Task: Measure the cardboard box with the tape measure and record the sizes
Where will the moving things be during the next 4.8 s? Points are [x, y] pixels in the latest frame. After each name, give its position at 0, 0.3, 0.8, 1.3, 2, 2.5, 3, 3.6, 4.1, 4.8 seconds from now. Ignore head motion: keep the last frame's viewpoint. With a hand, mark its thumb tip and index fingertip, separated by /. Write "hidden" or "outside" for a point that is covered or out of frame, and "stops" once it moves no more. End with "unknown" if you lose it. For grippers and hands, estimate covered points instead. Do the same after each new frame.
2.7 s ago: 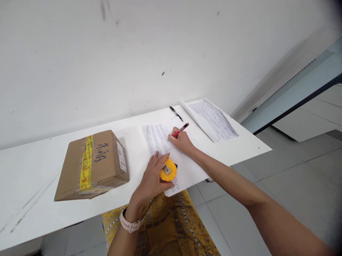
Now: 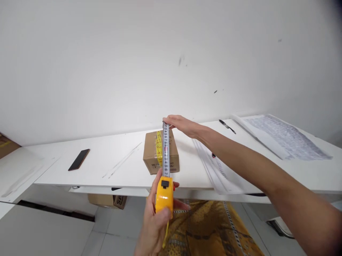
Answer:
cardboard box with yellow tape: [161, 152] [161, 152] [161, 152] [161, 152] [171, 151] [177, 155] [176, 157] [176, 157] [176, 157] [170, 148]
yellow tape measure: [165, 195] [159, 175] [165, 184] [147, 179] [142, 172] [164, 195] [140, 178] [134, 168] [135, 186] [144, 174]
left hand: [168, 204]/[162, 172] [157, 168]/[166, 166] [161, 180]/[171, 173] [145, 176]/[151, 168] [147, 174]/[142, 162] [164, 208]/[162, 177] [128, 182]/[150, 173] [126, 163]/[143, 158] unknown
right hand: [161, 121]/[168, 126] [156, 126]/[162, 129] [156, 131]/[161, 134] [167, 120]/[164, 127] [172, 128]/[175, 132] [185, 141]/[181, 140] [205, 139]/[196, 140] [190, 147]/[189, 149] [202, 145]/[195, 142] [178, 134]/[182, 134]

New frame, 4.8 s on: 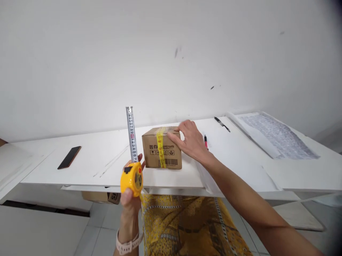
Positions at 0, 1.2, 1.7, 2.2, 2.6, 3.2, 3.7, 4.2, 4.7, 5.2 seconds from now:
cardboard box with yellow tape: [162, 148] [162, 145] [156, 145] [155, 139] stops
yellow tape measure: [132, 179] [156, 184] [143, 212] [189, 227] [201, 165] [199, 144] [196, 142] stops
red and black pen: [206, 142] [206, 142] [206, 142] [206, 142] [206, 142] [224, 135] [233, 131] [228, 138] [230, 133] [229, 134]
left hand: [131, 187]/[136, 164] [154, 189]/[161, 172] [138, 235]/[149, 198] [188, 237]/[183, 201] [211, 173]/[193, 139] [201, 148]/[197, 132] [233, 177]/[227, 153] [230, 173]/[226, 154] [234, 185]/[227, 154] [228, 175]/[226, 154]
right hand: [170, 134]/[175, 134] [171, 125]/[159, 127] [161, 145]/[155, 131] [218, 172]/[206, 175] [242, 142]/[232, 141] [228, 133]/[220, 131] [224, 124]/[218, 130] [212, 136]/[215, 138] [216, 135]/[220, 138] [216, 137]/[221, 140]

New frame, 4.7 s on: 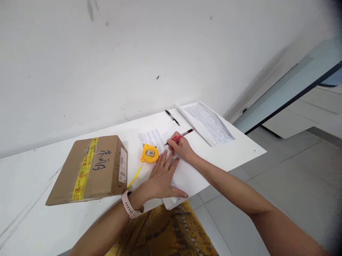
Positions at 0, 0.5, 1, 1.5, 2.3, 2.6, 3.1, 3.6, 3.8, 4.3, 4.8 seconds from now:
red and black pen: [179, 137] [179, 138] [178, 139] [178, 139] [178, 139] [178, 139] [178, 139] [179, 138] [179, 138] [179, 138] [173, 144]
left hand: [190, 198]/[180, 159] [184, 185]/[179, 159] [184, 185]/[178, 159] [184, 185]/[179, 159] [184, 185]/[179, 159] [184, 185]/[179, 159] [185, 184]/[179, 159] [184, 185]/[179, 160] [184, 185]/[179, 160] [184, 185]/[178, 160] [180, 175]/[178, 165]
right hand: [167, 141]/[172, 143] [168, 142]/[173, 145] [167, 144]/[172, 146] [167, 144]/[172, 147] [168, 143]/[173, 146] [168, 144]/[172, 146] [169, 144]/[173, 146] [169, 143]/[174, 145] [169, 143]/[173, 146] [169, 143]/[173, 145] [177, 141]/[167, 137]

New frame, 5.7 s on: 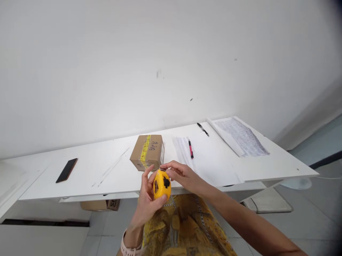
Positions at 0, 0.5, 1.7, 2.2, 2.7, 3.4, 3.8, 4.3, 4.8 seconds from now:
yellow tape measure: [162, 186] [142, 163] [138, 186] [109, 154] [122, 153] [123, 154] [123, 154] [122, 154] [125, 202]
left hand: [167, 193]/[154, 166] [139, 163]/[134, 147] [134, 176]/[143, 173] [107, 146]/[117, 147] [121, 145]/[129, 148] [122, 147]/[130, 148] [122, 147]/[130, 148] [120, 149]/[129, 147] [115, 206]/[132, 185]
right hand: [166, 172]/[158, 169] [141, 149]/[146, 150] [148, 136]/[152, 140] [157, 150]/[161, 153] [154, 157]/[158, 162] [155, 159]/[157, 162] [154, 159]/[157, 162] [154, 157]/[158, 161] [154, 165]/[153, 161]

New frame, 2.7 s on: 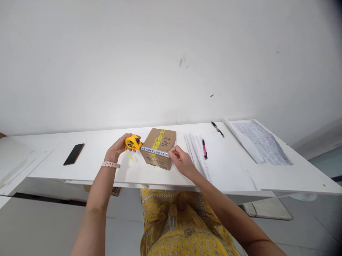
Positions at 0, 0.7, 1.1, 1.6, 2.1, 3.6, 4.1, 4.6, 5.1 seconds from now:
cardboard box with yellow tape: [159, 149] [159, 149] [159, 149] [159, 149] [159, 149] [161, 136] stops
yellow tape measure: [133, 143] [134, 145] [134, 144] [134, 144] [137, 194] [156, 149] [159, 150] [159, 160] [158, 162]
left hand: [133, 135]/[141, 139] [134, 137]/[141, 139] [134, 138]/[141, 139] [133, 140]/[141, 138] [130, 198]/[145, 178] [154, 147]/[159, 142] [157, 147]/[162, 142] [160, 159]/[161, 150] [158, 161]/[161, 152]
right hand: [169, 152]/[172, 157] [169, 153]/[170, 157] [169, 153]/[171, 157] [169, 152]/[172, 156] [173, 160]/[170, 156] [168, 123]/[165, 123] [168, 123]/[159, 121] [169, 121]/[160, 120] [169, 121]/[162, 116]

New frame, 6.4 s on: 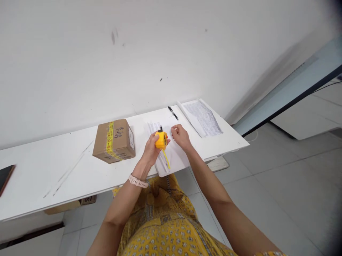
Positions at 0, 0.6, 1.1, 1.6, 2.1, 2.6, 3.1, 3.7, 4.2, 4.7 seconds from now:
yellow tape measure: [161, 140] [165, 163] [166, 163] [165, 157] stops
red and black pen: [161, 128] [169, 123] [171, 133] [173, 128] [172, 130] stops
left hand: [159, 135]/[161, 133] [169, 166]/[168, 152] [171, 165]/[169, 152] [172, 155]/[167, 145] stops
right hand: [172, 129]/[172, 130] [170, 128]/[169, 123] [163, 131]/[164, 134] [166, 131]/[168, 134] [166, 135]/[169, 137] stops

